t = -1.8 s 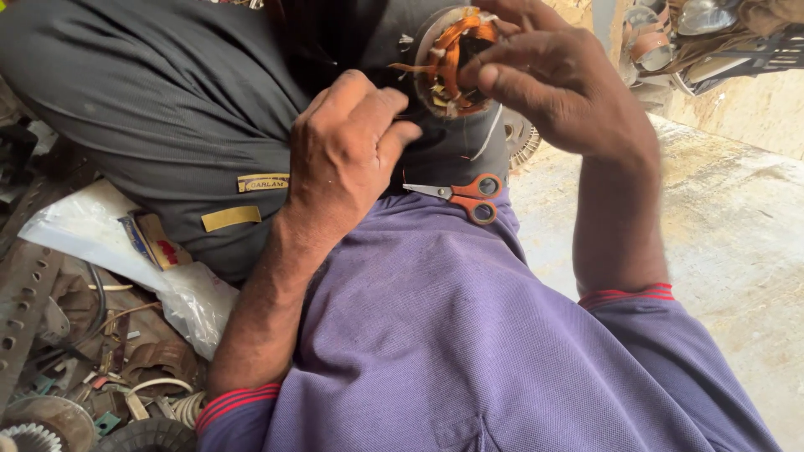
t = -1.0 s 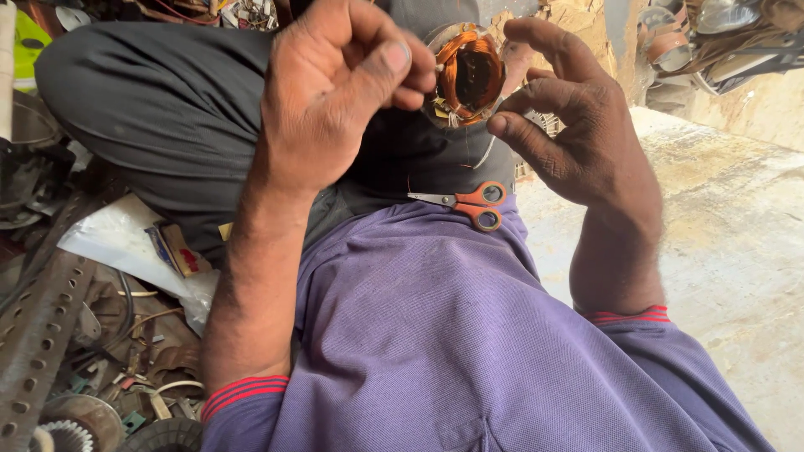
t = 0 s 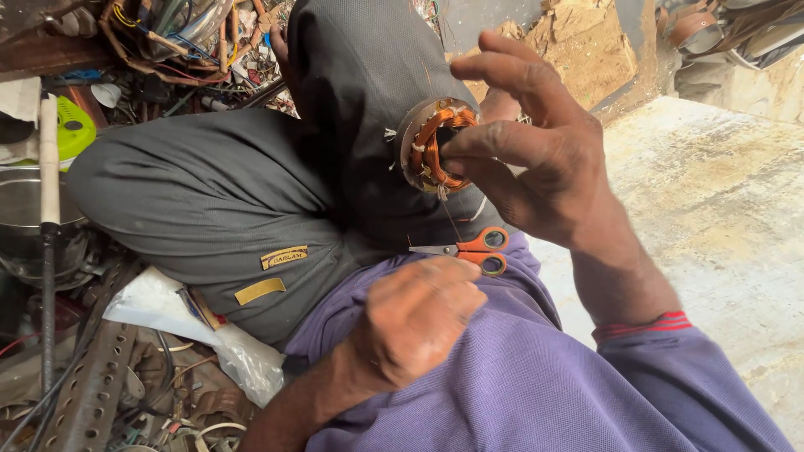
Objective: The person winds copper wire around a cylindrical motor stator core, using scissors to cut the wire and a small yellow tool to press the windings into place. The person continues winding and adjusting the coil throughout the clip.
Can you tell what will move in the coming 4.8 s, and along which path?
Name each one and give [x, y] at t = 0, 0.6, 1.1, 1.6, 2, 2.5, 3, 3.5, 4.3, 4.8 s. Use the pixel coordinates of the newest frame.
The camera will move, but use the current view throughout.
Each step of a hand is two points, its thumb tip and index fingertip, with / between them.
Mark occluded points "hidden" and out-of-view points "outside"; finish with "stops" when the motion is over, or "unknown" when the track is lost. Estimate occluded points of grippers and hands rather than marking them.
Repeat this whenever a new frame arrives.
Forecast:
motor stator with copper windings: [440, 144] [441, 141] [441, 141] [441, 141] [441, 141] [456, 153] [458, 140] stops
thin copper wire strand: [452, 223] [457, 213] [455, 189] [454, 163] [453, 141] [406, 101] [423, 105] [421, 64] [406, 207] [443, 192]
left hand: [476, 301]/[469, 287] [544, 351]/[536, 329] [453, 305]/[456, 291] [439, 113]/[421, 62] [397, 75]/[386, 30] [393, 100]/[384, 62] [412, 67]/[413, 68] [424, 211]/[376, 142] [394, 239]/[380, 234] [485, 307]/[490, 289]
right hand: [447, 170]/[451, 148] [456, 119]/[471, 82] [486, 213]/[489, 204] [496, 222]/[495, 193] [495, 196]/[495, 166] [436, 103]/[442, 97] [487, 43]/[488, 19] [499, 146]/[494, 86] [515, 118]/[512, 113] [451, 217]/[439, 216]

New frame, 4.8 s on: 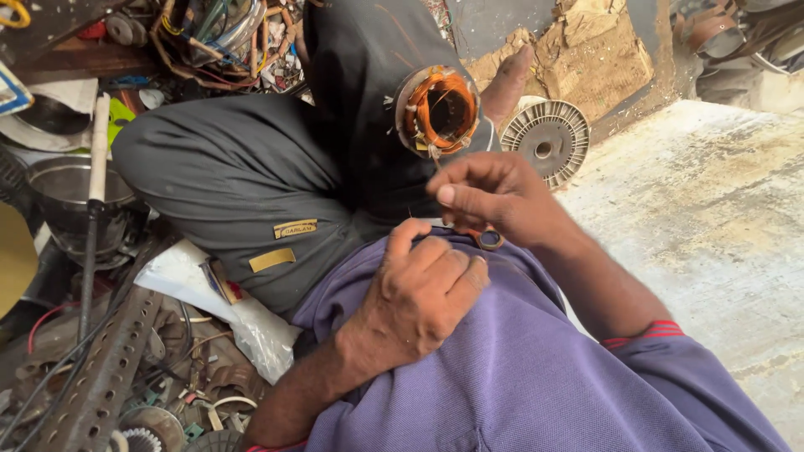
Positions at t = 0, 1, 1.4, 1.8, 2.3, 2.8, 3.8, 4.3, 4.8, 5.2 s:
motor stator with copper windings: [437, 112] [437, 112] [437, 112] [437, 112] [437, 112] [437, 112] [430, 115] [423, 120] [440, 106] [453, 103]
thin copper wire strand: [438, 166] [446, 181] [449, 188] [410, 147] [409, 163] [448, 154] hidden hidden [466, 182] [457, 185]
left hand: [479, 278]/[483, 260] [451, 186]/[461, 167] [425, 204]/[426, 176] [436, 200]/[443, 177] [444, 257]/[433, 242] [491, 283]/[495, 268] [419, 120]/[409, 111] [401, 129]/[395, 120] [417, 130]/[411, 118] [417, 104]/[409, 101]
right hand: [448, 192]/[437, 193] [479, 206]/[474, 193] [479, 188]/[476, 177] [457, 196]/[455, 188] [457, 165]/[465, 140] [447, 174]/[444, 160] [447, 116]/[444, 131] [446, 131]/[453, 138] [461, 160]/[458, 129] [452, 160]/[450, 122]

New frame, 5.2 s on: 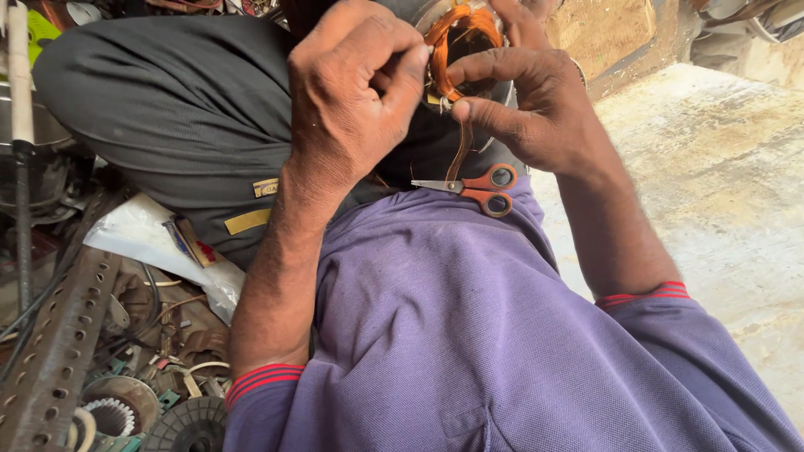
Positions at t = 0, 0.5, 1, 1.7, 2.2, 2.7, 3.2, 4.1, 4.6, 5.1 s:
motor stator with copper windings: [461, 53] [459, 44] [462, 48] [456, 49] [456, 52] [454, 49] [443, 56] [433, 71] [430, 54] [439, 40]
thin copper wire strand: [460, 151] [463, 153] [340, 36] hidden hidden [468, 128] hidden hidden hidden hidden
yellow strip with printed lettering: [266, 187] [266, 187] [266, 187] [266, 187] [266, 187] [266, 187] [266, 187] [334, 127] [387, 80] [415, 51]
left hand: [420, 51]/[412, 46] [454, 119]/[471, 99] [373, 35]/[368, 28] [465, 167]/[453, 160] [495, 222]/[507, 206] [437, 101]/[433, 89] [435, 77]/[404, 48] [282, 205]/[281, 210] [382, 92]/[361, 64] [413, 65]/[396, 50]
right hand: [452, 122]/[452, 78] [456, 121]/[452, 79] [470, 105]/[456, 58] [457, 116]/[447, 70] [450, 119]/[447, 74] [479, 102]/[476, 74] [466, 112]/[461, 91] [508, 77]/[524, 53] [408, 101]/[425, 79] [415, 97]/[425, 78]

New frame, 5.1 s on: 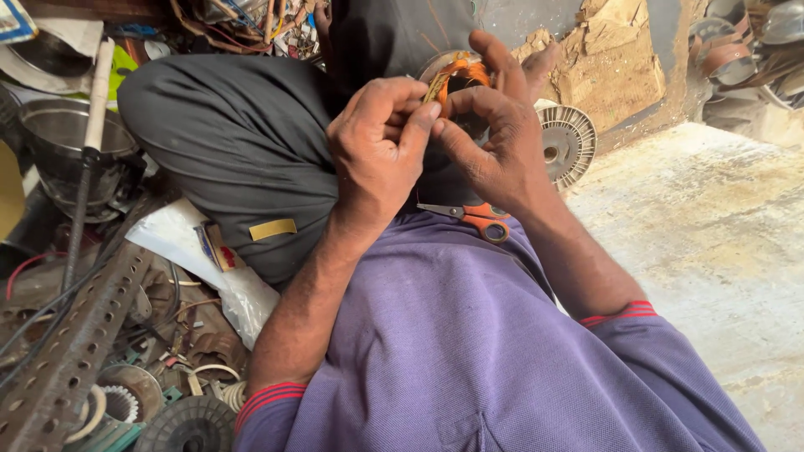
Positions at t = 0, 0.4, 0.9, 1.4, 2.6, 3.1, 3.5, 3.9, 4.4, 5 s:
motor stator with copper windings: [457, 80] [456, 84] [464, 96] [460, 92] [446, 81] [447, 78] [460, 96] [457, 115] [449, 119] [450, 112]
yellow strip with printed lettering: [435, 88] [446, 84] [449, 87] [459, 87] [442, 75] [446, 77] [452, 83] [444, 96] [451, 141] [449, 129]
left hand: [432, 100]/[418, 86] [440, 103]/[431, 92] [440, 97]/[438, 84] [435, 94]/[432, 86] [422, 89]/[413, 89] [430, 89]/[421, 94] [437, 99]/[432, 94] [443, 109]/[432, 93] [447, 149]/[435, 133] [443, 139]/[427, 119]
right hand: [433, 127]/[442, 111] [432, 138]/[437, 114] [476, 94]/[494, 59] [470, 86]/[494, 80] [433, 106]/[454, 109] [424, 104]/[442, 101] [464, 115]/[477, 84] [461, 94]/[467, 75] [455, 155]/[474, 125] [446, 148]/[461, 108]

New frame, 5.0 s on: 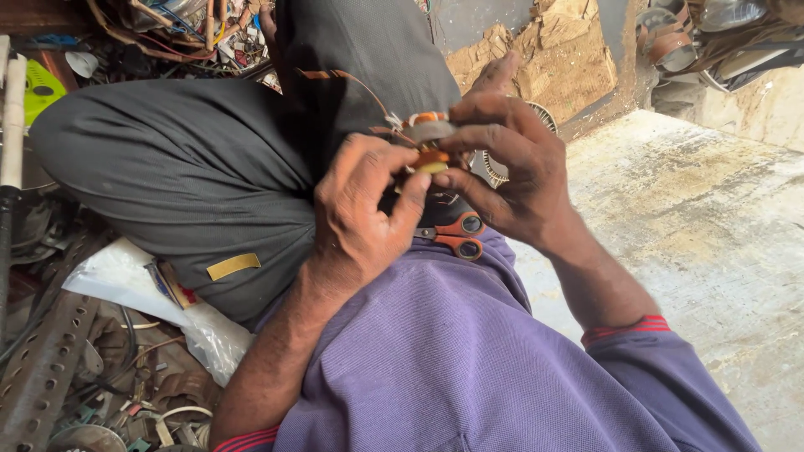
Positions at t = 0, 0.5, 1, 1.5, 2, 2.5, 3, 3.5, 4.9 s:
motor stator with copper windings: [431, 142] [440, 129] [442, 124] [445, 125] [443, 142] [433, 143] [435, 141] [437, 141] [442, 131]
yellow strip with printed lettering: [432, 167] [434, 113] [432, 110] [432, 106] [425, 130] hidden hidden hidden hidden
left hand: [425, 172]/[408, 153] [420, 117]/[415, 107] [419, 114]/[409, 119] [426, 109]/[407, 115] [426, 147]/[416, 124] [425, 180]/[414, 160] [416, 137]/[408, 122] [404, 145]/[401, 133] [402, 142]/[397, 125]
right hand: [429, 180]/[443, 139] [445, 127]/[478, 114] [454, 115]/[470, 109] [455, 112]/[472, 110] [436, 124]/[435, 97] [439, 174]/[455, 150] [428, 121]/[440, 103] [435, 114]/[435, 95] [457, 124]/[461, 72]

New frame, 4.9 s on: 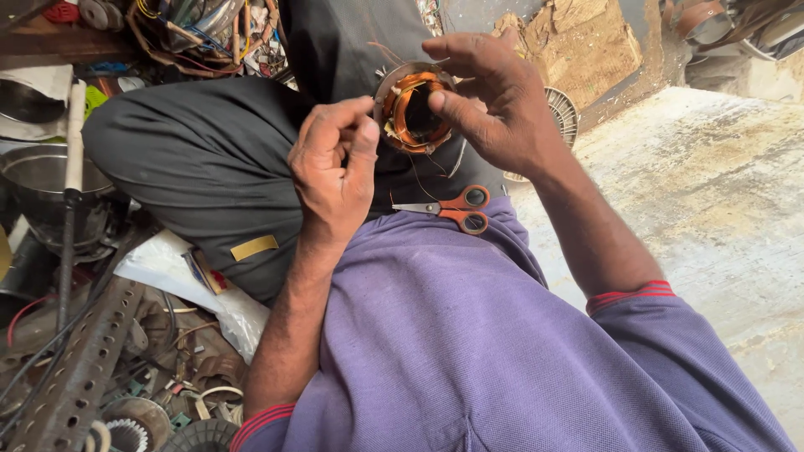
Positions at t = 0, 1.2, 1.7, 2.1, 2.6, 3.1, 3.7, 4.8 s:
motor stator with copper windings: [417, 108] [406, 98] [399, 108] [412, 105] [406, 107] [406, 120] [410, 112] [419, 116]
left hand: [377, 121]/[372, 105] [408, 107]/[380, 75] [393, 108]/[380, 77] [397, 93]/[394, 62] [389, 129]/[371, 68] [414, 169]/[401, 134] [354, 72]/[349, 65] [385, 102]/[374, 103]
right hand: [430, 99]/[430, 48] [414, 113]/[422, 51] [423, 117]/[405, 60] [418, 104]/[413, 51] [421, 101]/[415, 59] [423, 105]/[414, 56] [434, 116]/[427, 60] [418, 95]/[422, 65]

